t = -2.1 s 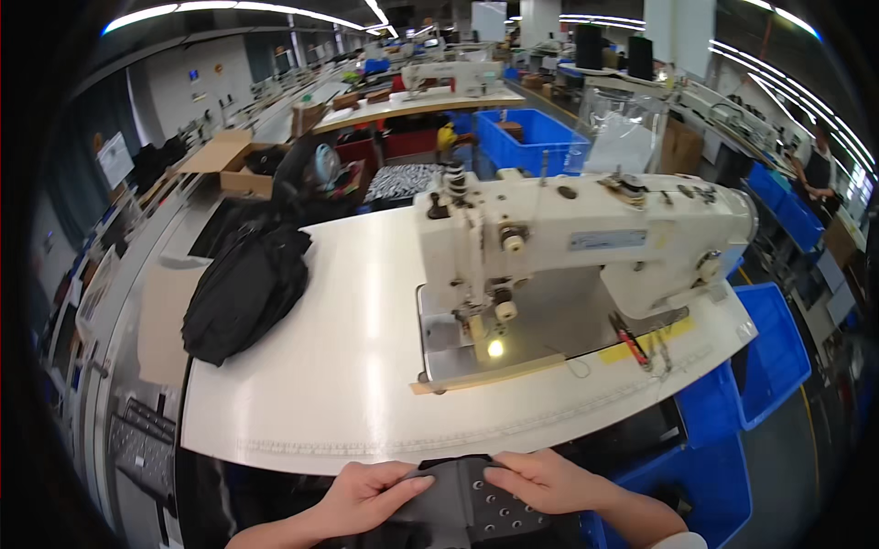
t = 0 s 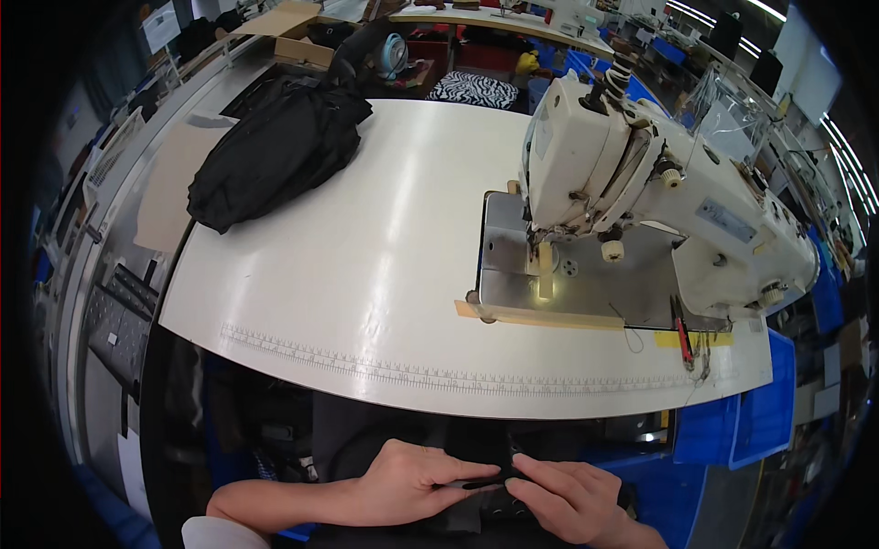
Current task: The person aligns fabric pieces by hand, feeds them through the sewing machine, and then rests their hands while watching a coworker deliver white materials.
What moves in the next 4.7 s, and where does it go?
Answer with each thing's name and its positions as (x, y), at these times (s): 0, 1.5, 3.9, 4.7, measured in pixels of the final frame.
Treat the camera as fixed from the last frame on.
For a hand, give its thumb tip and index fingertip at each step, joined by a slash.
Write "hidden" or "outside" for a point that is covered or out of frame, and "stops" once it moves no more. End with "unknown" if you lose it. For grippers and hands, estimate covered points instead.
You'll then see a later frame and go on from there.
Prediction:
grey and black patterned fabric piece: (492, 497) (469, 496) hidden (465, 501)
left hand: (476, 491)/(496, 466) (463, 490)/(475, 467) (497, 480)/(493, 460) (457, 495)/(474, 469)
right hand: (531, 500)/(516, 483) (504, 508)/(497, 489) (514, 472)/(508, 466) (504, 494)/(490, 489)

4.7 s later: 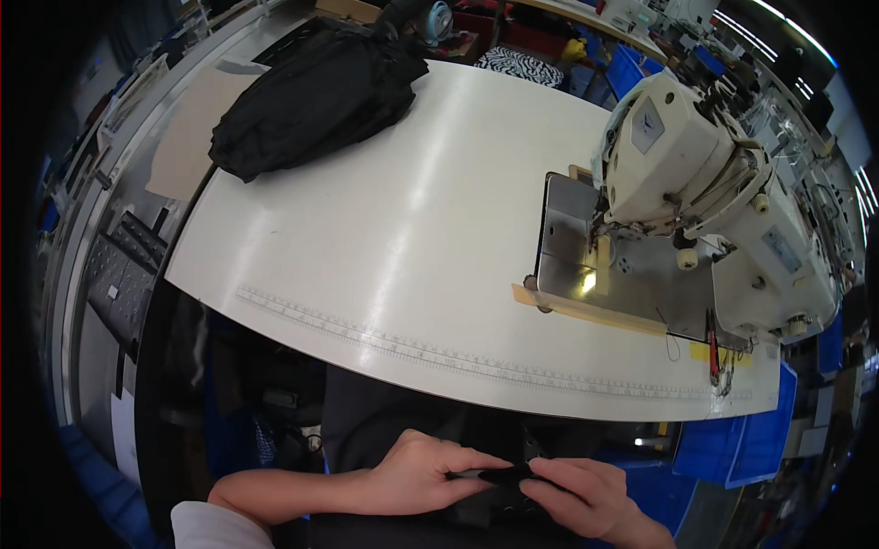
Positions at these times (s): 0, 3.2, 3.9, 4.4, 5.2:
grey and black patterned fabric piece: (497, 494) hidden (346, 439) (468, 272) (509, 271)
left hand: (489, 487)/(510, 461) (509, 448)/(507, 428) (304, 348)/(341, 310) (551, 246)/(553, 237) (575, 240)/(589, 221)
right hand: (536, 489)/(527, 484) (524, 438)/(536, 438) (409, 390)/(413, 388) (552, 289)/(524, 309) (572, 277)/(574, 335)

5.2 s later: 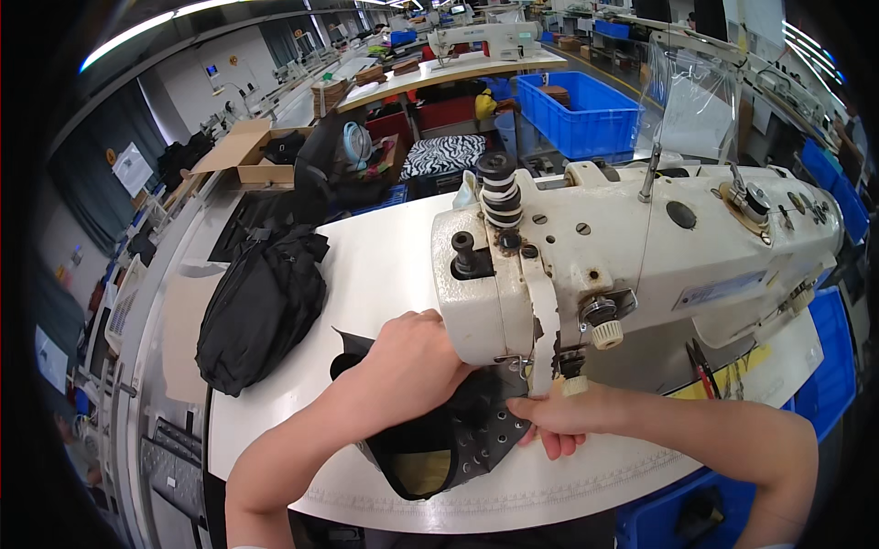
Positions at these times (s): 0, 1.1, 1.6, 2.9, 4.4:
grey and black patterned fabric piece: (437, 428) (423, 459) (428, 463) (434, 445) (410, 427)
left hand: (484, 380)/(495, 352) (492, 405)/(505, 386) (485, 413)/(502, 393) (491, 400)/(505, 379) (491, 417)/(500, 398)
right hand: (509, 400)/(536, 445) (506, 412)/(525, 445) (505, 415)/(528, 449) (510, 406)/(524, 440) (554, 418)/(539, 399)

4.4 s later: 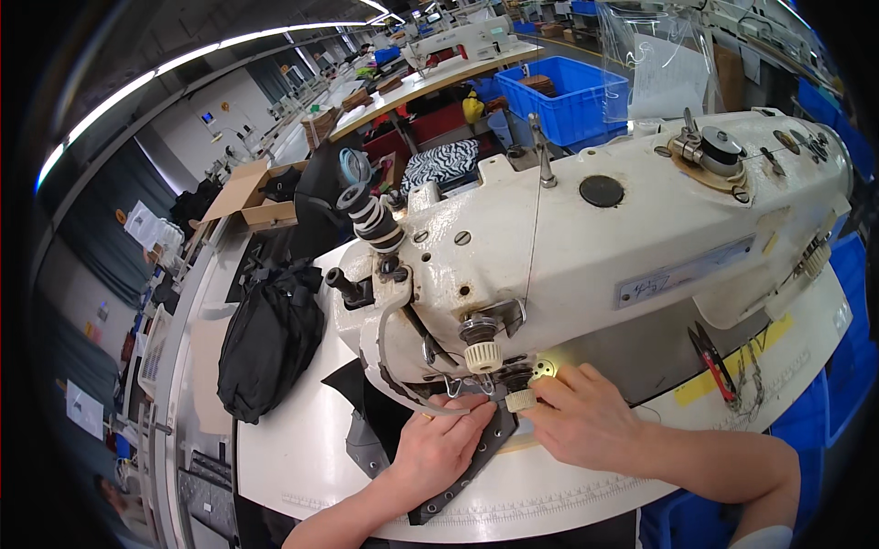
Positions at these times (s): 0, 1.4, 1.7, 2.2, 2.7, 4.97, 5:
grey and black patterned fabric piece: (401, 439) (402, 445) (392, 445) (399, 418) (413, 408) (380, 379) (377, 378)
right hand: (547, 423)/(527, 405) (544, 432)/(532, 420) (543, 431)/(531, 420) (552, 419)/(533, 409) (556, 415)/(524, 403) (533, 403)/(507, 389) (533, 403)/(508, 389)

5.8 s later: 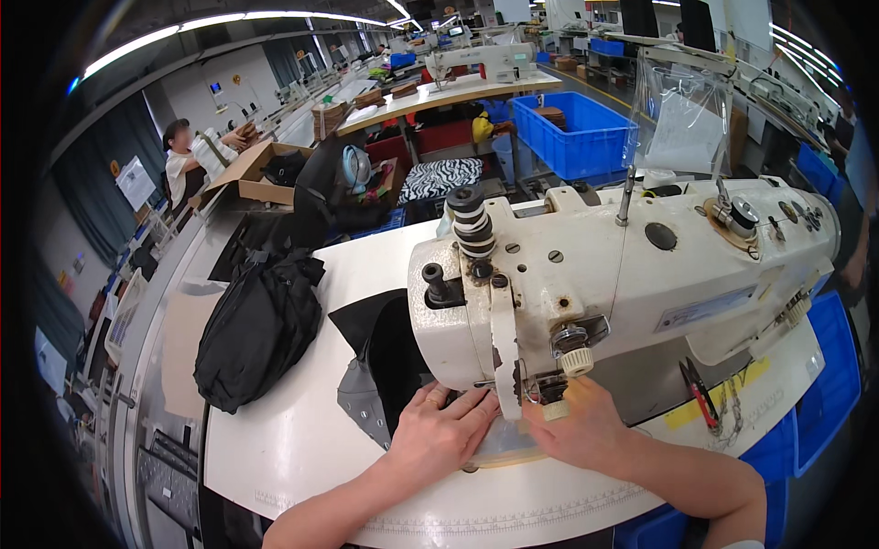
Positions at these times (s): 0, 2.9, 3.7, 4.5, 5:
grey and black patterned fabric piece: (387, 373) (418, 365) (421, 367) (396, 405) (357, 488)
left hand: (487, 419)/(492, 400) (493, 429)/(501, 384) (492, 431)/(501, 391) (466, 480)/(464, 460) outside/(397, 537)
right hand: (531, 419)/(527, 415) (834, 226)/(817, 225) (845, 267)/(839, 259) unknown

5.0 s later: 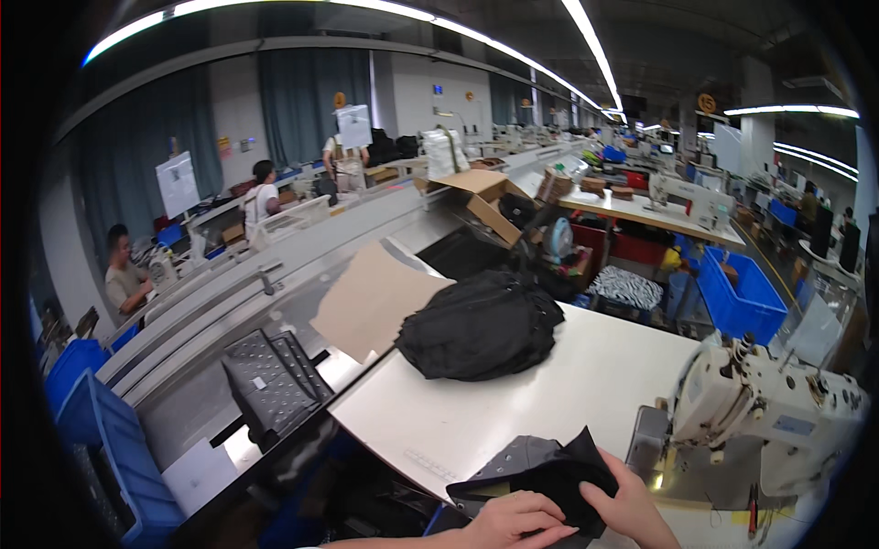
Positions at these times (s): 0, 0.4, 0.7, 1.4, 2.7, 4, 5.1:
grey and black patterned fabric piece: (543, 480) (521, 498) (591, 519) hidden outside outside outside
left hand: (557, 539)/(563, 524) (504, 500)/(535, 495) outside outside outside outside outside
right hand: (580, 492)/(596, 449) outside (663, 543)/(696, 491) outside outside outside outside

